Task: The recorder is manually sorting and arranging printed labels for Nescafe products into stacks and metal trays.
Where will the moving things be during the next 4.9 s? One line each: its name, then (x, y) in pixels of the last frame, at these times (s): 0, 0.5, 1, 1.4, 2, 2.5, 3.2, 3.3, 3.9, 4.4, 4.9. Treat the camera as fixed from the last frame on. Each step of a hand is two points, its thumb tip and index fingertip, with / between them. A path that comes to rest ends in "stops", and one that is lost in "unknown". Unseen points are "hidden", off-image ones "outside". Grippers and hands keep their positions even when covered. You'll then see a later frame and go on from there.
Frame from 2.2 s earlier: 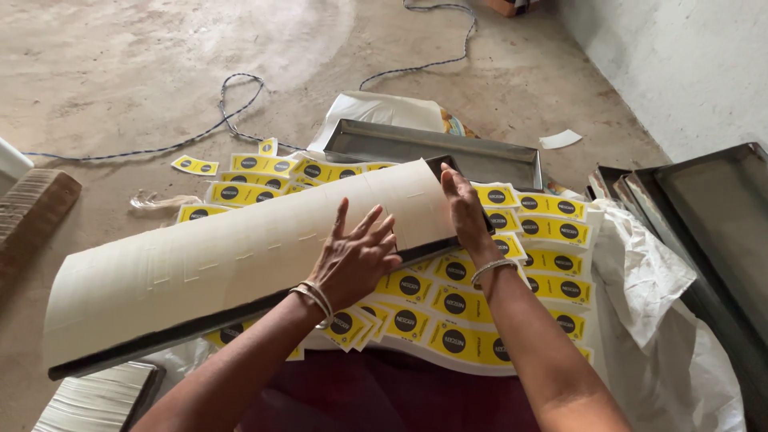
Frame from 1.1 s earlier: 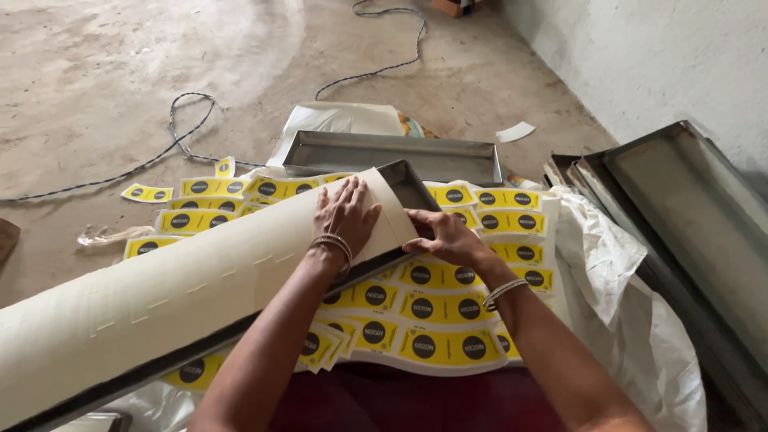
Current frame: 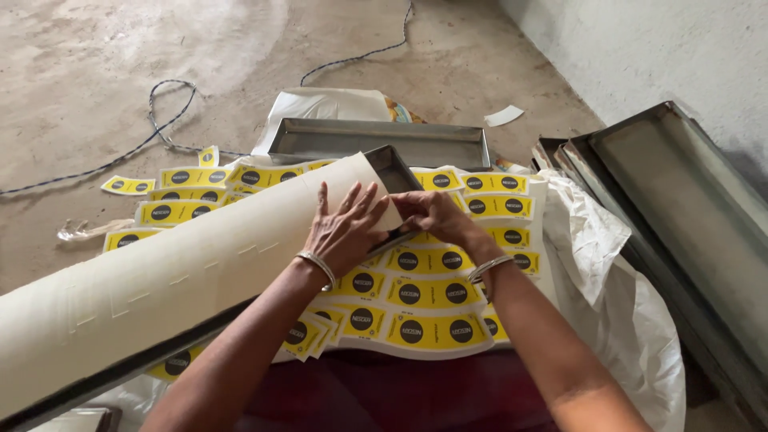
long metal tray filled with labels: (192, 283) (179, 291) (176, 287) (193, 274) (183, 279) (178, 286) (256, 252) (270, 247) (313, 208) stops
thick stack of yellow Nescafe labels: (496, 206) (496, 206) (496, 206) (496, 206) (496, 206) (496, 206) (496, 206) (496, 206) (489, 199) (497, 188) (492, 187)
left hand: (387, 236)/(385, 195) (399, 226)/(395, 192) (373, 187)/(373, 164) (345, 153)/(351, 148) (375, 183)/(375, 159) (395, 230)/(398, 190) (395, 236)/(397, 189) (406, 240)/(410, 190) (464, 172)/(469, 158) (508, 162)/(485, 174) (488, 181)/(474, 171)
right hand: (407, 223)/(388, 197) (396, 224)/(386, 207) (399, 219)/(387, 184) (397, 214)/(381, 196) (399, 221)/(383, 196) (395, 216)/(393, 208) (509, 289)/(508, 270) (560, 313)/(562, 297) (513, 207)/(506, 214) (494, 191)/(498, 187) (481, 199)/(496, 190)

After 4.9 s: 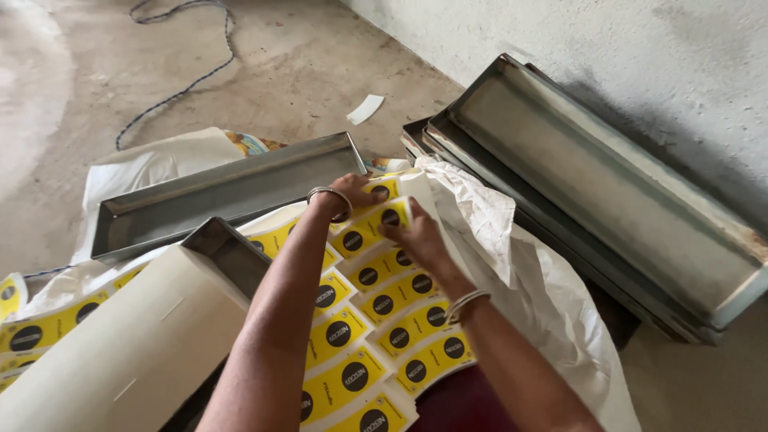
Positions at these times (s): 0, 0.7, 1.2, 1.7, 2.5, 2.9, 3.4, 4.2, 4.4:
thick stack of yellow Nescafe labels: (372, 229) (379, 235) (434, 254) (387, 189) (345, 171) (315, 142) (381, 332) outside outside
left hand: (385, 196)/(369, 187) (382, 198)/(372, 188) (377, 187)/(368, 186) (379, 164)/(370, 193) (349, 243)/(346, 226) (354, 230)/(342, 205) (363, 282)/(390, 259) outside outside
right hand: (376, 230)/(390, 212) (390, 231)/(400, 218) (453, 257)/(460, 250) (400, 179)/(417, 165) (347, 155)/(356, 133) (323, 134)/(325, 104) (430, 231)/(434, 192) outside/(305, 382) outside/(289, 406)

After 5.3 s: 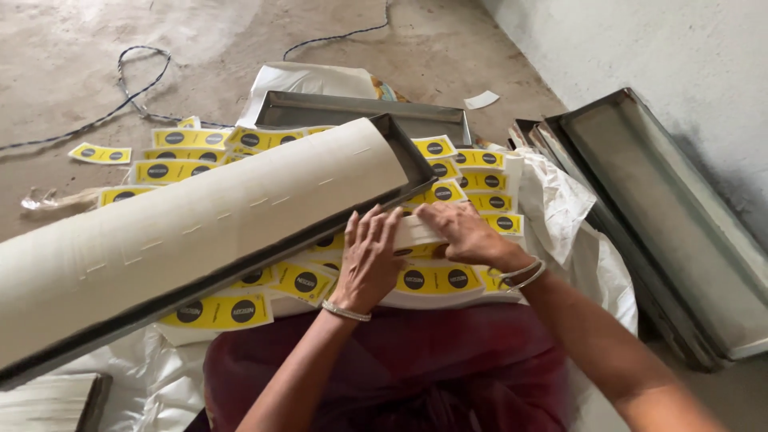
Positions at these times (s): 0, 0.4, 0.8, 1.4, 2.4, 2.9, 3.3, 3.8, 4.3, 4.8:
thick stack of yellow Nescafe labels: (414, 232) (405, 235) (409, 241) (406, 244) (416, 243) (410, 238) (405, 241) (398, 245) (415, 242) (419, 243)
left hand: (412, 263)/(394, 205) (414, 275)/(374, 193) (388, 272)/(365, 199) (391, 277)/(353, 193) (405, 280)/(394, 201) (403, 260)/(362, 179) (395, 272)/(344, 193) (321, 254)/(317, 226) (404, 268)/(398, 216) (406, 267)/(402, 220)
right hand: (431, 258)/(416, 211) (417, 256)/(397, 209) (427, 261)/(413, 224) (424, 262)/(411, 220) (441, 266)/(421, 222) (420, 269)/(423, 229) (425, 266)/(423, 227) (430, 266)/(406, 223) (420, 269)/(418, 212) (433, 283)/(438, 225)

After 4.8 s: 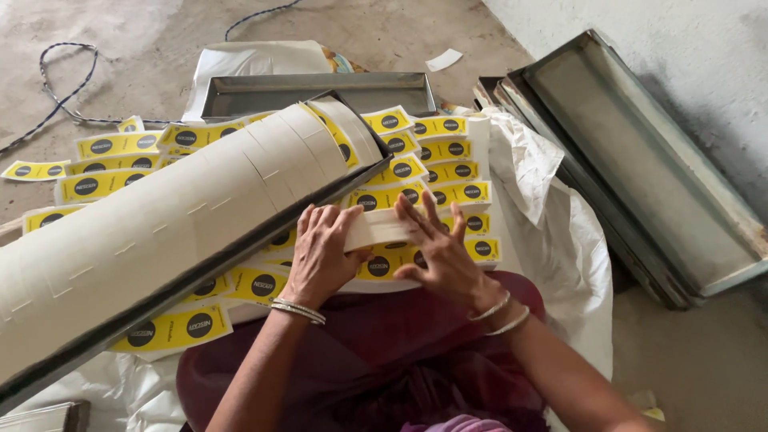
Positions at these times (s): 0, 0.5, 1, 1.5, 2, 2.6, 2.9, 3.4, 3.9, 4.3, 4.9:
thick stack of yellow Nescafe labels: (382, 228) (389, 228) (376, 231) (367, 230) (376, 228) (345, 228) (346, 221) (367, 242) (381, 225) (392, 239) (393, 241)
left hand: (371, 256)/(359, 207) (371, 258)/(358, 208) (359, 259)/(348, 213) (377, 256)/(339, 171) (297, 273)/(275, 207) (377, 249)/(322, 189) (375, 252)/(309, 183) (353, 271)/(306, 210) (372, 255)/(323, 172) (363, 145)/(383, 127) (329, 106)/(342, 104)
right hand: (401, 268)/(400, 206) (462, 206)/(461, 169) (382, 257)/(376, 185) (366, 261)/(367, 214) (394, 254)/(386, 205) (360, 234)/(317, 191) (349, 238)/(314, 192) (412, 251)/(386, 212) (398, 262)/(397, 214) (416, 257)/(406, 233) (428, 251)/(405, 223)

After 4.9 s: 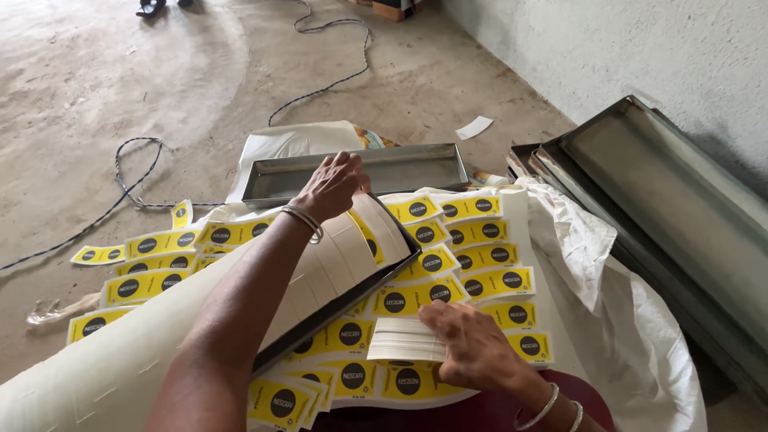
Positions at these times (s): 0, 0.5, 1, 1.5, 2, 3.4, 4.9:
long metal tray filled with labels: (192, 336) (190, 340) (182, 336) (181, 339) (185, 345) (189, 345) (209, 344)
thick stack of yellow Nescafe labels: (416, 341) (415, 343) (436, 222) (372, 201) (378, 217) (384, 215) hidden
left hand: (351, 193)/(364, 190) (365, 190)/(356, 191) (347, 199)/(343, 191) (338, 193)/(336, 188) (336, 202)/(342, 197) (396, 260)/(398, 214) (372, 290)/(376, 242)
right hand: (455, 354)/(428, 319) (454, 359)/(432, 331) (427, 249)/(451, 210) (373, 222)/(393, 189) (390, 227)/(403, 205) (435, 235)/(429, 214) (398, 231)/(390, 216)

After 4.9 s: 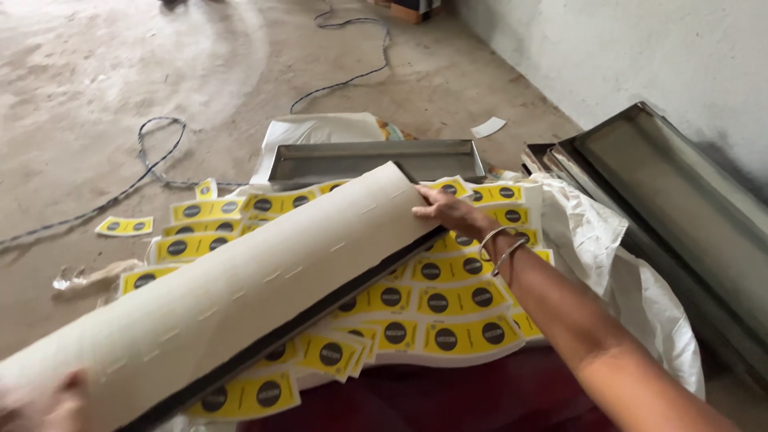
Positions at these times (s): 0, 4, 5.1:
long metal tray filled with labels: (228, 306) (282, 271) (294, 267)
thin stack of yellow Nescafe labels: (492, 194) (494, 159) (497, 180)
left hand: (389, 258)/(395, 211) (426, 346)/(451, 304) (428, 221)/(424, 211)
right hand: (412, 203)/(403, 190) (515, 149)/(517, 144) (516, 172)/(513, 158)

